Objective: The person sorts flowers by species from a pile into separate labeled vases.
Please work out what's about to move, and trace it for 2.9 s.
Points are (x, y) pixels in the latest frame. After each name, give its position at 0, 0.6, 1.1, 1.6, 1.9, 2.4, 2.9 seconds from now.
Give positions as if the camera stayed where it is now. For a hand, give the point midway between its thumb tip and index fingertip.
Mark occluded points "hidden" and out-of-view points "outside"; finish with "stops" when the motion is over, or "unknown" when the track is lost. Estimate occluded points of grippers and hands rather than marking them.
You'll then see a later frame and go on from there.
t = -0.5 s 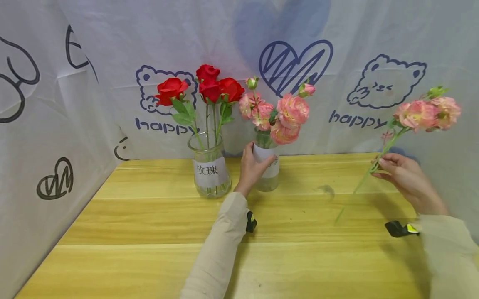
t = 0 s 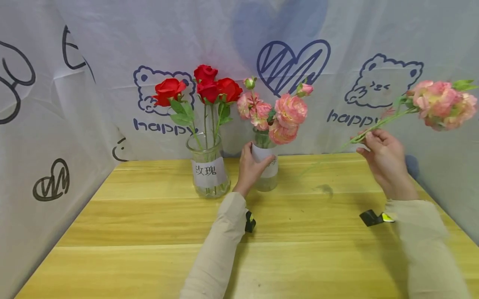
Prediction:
pink peony flower stem: (400, 115) (396, 83) (390, 83) (367, 67) (338, 55) (305, 60) (303, 88)
right hand: (356, 133) (342, 98) (339, 96) (322, 92) (303, 88) (285, 94) (282, 109)

